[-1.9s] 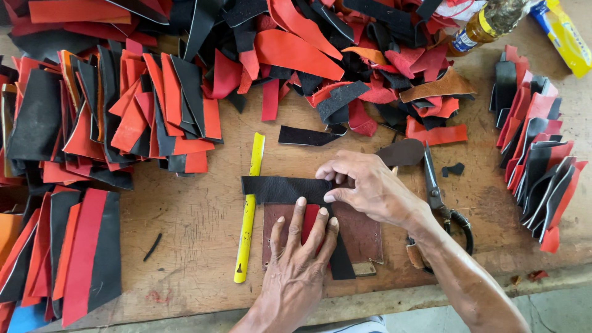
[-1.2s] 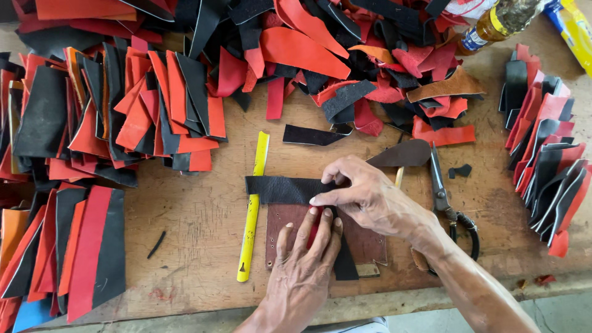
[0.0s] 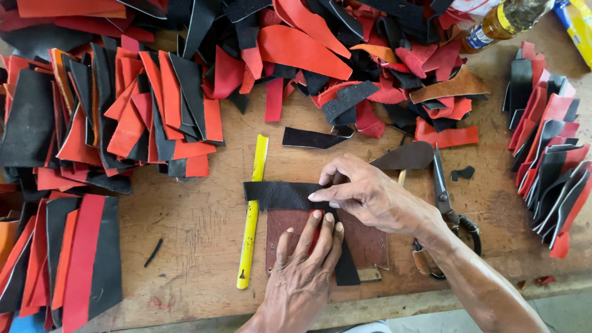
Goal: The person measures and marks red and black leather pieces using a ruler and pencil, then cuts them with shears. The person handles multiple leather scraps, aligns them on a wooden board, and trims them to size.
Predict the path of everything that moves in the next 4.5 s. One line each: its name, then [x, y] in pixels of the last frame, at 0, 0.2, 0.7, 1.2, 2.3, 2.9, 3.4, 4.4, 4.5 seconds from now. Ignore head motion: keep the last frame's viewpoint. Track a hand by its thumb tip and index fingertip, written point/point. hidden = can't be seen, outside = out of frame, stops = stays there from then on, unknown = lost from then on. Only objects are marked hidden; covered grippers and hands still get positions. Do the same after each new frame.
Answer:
yellow ruler: [252, 212] [252, 212] [252, 212] [252, 212] [252, 212] [252, 212] [252, 212] [239, 211] [224, 191]
left hand: [327, 270]/[338, 226] [327, 271]/[337, 226] [327, 273]/[337, 226] [325, 275]/[335, 226] [322, 277]/[333, 228] [318, 268]/[333, 225] [316, 262]/[334, 223] stops
right hand: [339, 205]/[312, 200] [334, 208]/[311, 201] [340, 193]/[320, 171] [338, 196]/[324, 165] [335, 185]/[327, 164] [344, 180]/[329, 164] [404, 205]/[401, 180] [227, 162]/[242, 128] [210, 136]/[229, 103]

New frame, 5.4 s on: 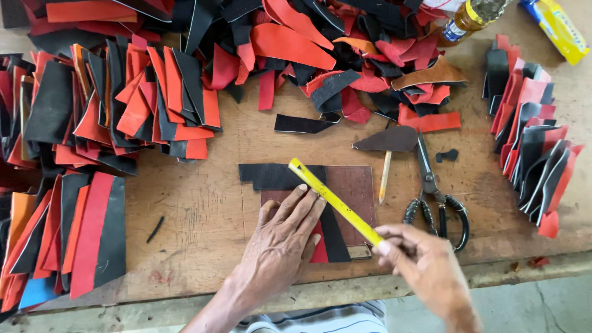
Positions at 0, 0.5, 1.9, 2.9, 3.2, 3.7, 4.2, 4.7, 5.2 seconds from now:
yellow ruler: [339, 205] [329, 230] [325, 228] [321, 232] [320, 232] [321, 230] [322, 230] stops
yellow pencil: [386, 173] [386, 173] [386, 173] [386, 173] [386, 173] [386, 173] [386, 173] [379, 170] [368, 176]
brown teardrop-shaped leather piece: [389, 140] [389, 140] [389, 140] [389, 140] [389, 140] [389, 140] [389, 140] [389, 140] [370, 154]
right hand: [382, 248]/[375, 225] [345, 278]/[344, 253] [345, 293]/[352, 260] [341, 301]/[349, 264] [341, 300]/[351, 265] [342, 298]/[351, 265] [344, 299]/[349, 266] [375, 188]/[390, 168] [370, 200]/[370, 188]

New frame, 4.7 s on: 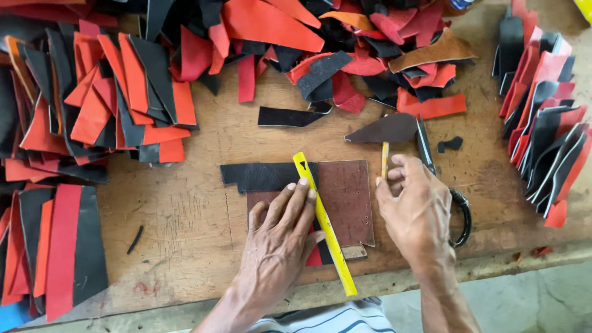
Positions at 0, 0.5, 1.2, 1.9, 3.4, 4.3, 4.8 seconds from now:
yellow ruler: [325, 224] [323, 225] [325, 225] [325, 223] [291, 217] [278, 203] [280, 210]
yellow pencil: [385, 165] [377, 171] [357, 172] [359, 154] [360, 148] stops
brown teardrop-shaped leather piece: [387, 130] [377, 144] [406, 99] stops
left hand: [321, 235]/[310, 192] [321, 237]/[310, 194] [323, 237]/[312, 199] [323, 236]/[315, 197] [301, 234]/[305, 200] [280, 200]/[275, 195] [292, 203]/[277, 197]
right hand: [378, 181]/[394, 158] [372, 193]/[372, 180] [326, 182]/[333, 173] [327, 167]/[336, 160] [314, 200]/[308, 175] [311, 214]/[299, 184] [310, 213]/[304, 190]

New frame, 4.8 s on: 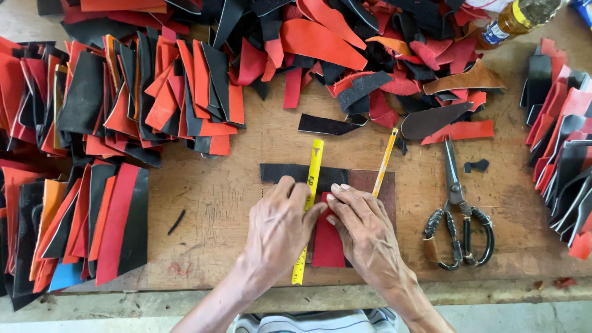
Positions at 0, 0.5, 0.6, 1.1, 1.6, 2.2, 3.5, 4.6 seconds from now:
left hand: [319, 206]/[306, 200] [315, 205]/[298, 188] [315, 209]/[306, 170] [317, 238]/[314, 170] [300, 237]/[322, 178] [306, 259]/[329, 197] [323, 230]/[326, 164] [303, 236]/[320, 172]

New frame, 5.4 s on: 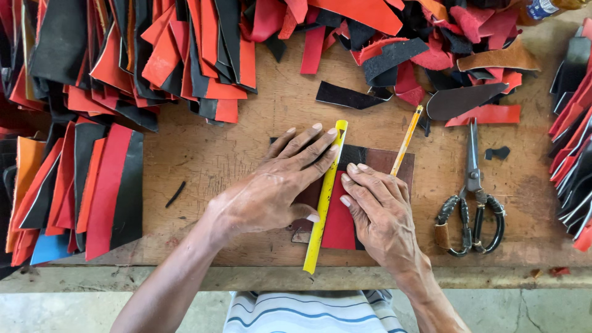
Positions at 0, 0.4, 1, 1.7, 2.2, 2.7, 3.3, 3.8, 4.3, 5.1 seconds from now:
black leather strip: [314, 146] [314, 146] [314, 146] [314, 146] [314, 146] [314, 146] [314, 146] [348, 157] [331, 149] [350, 136]
yellow pencil: [406, 142] [406, 142] [406, 142] [415, 141] [398, 148] [391, 138] [391, 126] [410, 103] stops
metal shears with black handles: [474, 177] [474, 177] [474, 177] [474, 177] [474, 177] [474, 177] [474, 177] [474, 177] [496, 186] [474, 221]
left hand: [315, 222]/[339, 149] [316, 223]/[339, 150] [316, 222]/[341, 147] [315, 223]/[338, 146] [313, 221]/[336, 144] [309, 217]/[339, 140] [313, 216]/[338, 139] [342, 180]/[344, 143] [321, 160]/[319, 140] [366, 152]/[363, 143]
right hand: [345, 198]/[343, 177] [346, 198]/[345, 176] [346, 198]/[345, 177] [400, 168]/[428, 150] [366, 165]/[369, 156] [357, 150]/[364, 140] [358, 140]/[364, 130] [467, 214]/[509, 194] [481, 230]/[512, 211] [446, 253]/[463, 236]

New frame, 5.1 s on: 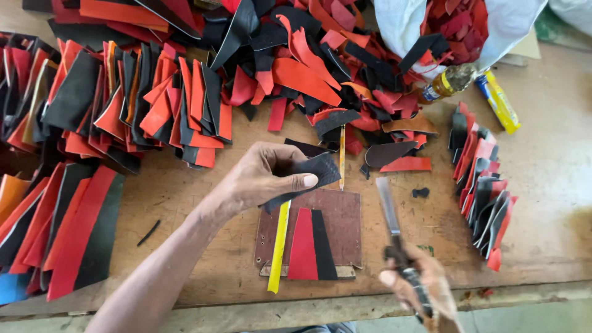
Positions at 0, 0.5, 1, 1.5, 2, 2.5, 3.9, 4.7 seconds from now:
black leather strip: [303, 174] [302, 193] [303, 192] [304, 192] [304, 193] [304, 197] [305, 181] [324, 144]
metal shears with black handles: [397, 242] [356, 232] [357, 230] [359, 229] [357, 228] [352, 225] [370, 224] [359, 213]
left hand: [316, 181]/[313, 178] [314, 195]/[320, 193] [313, 192]/[320, 189] [312, 193]/[321, 189] [313, 193]/[322, 184] [313, 197]/[322, 192] [305, 175]/[305, 164] [290, 151]/[299, 133]
right hand: [383, 275]/[393, 260] [347, 266]/[361, 252] [347, 259]/[362, 251] [355, 257]/[363, 254] [352, 255]/[359, 251] [348, 251]/[354, 245] [351, 252]/[358, 246] [347, 247]/[350, 236]

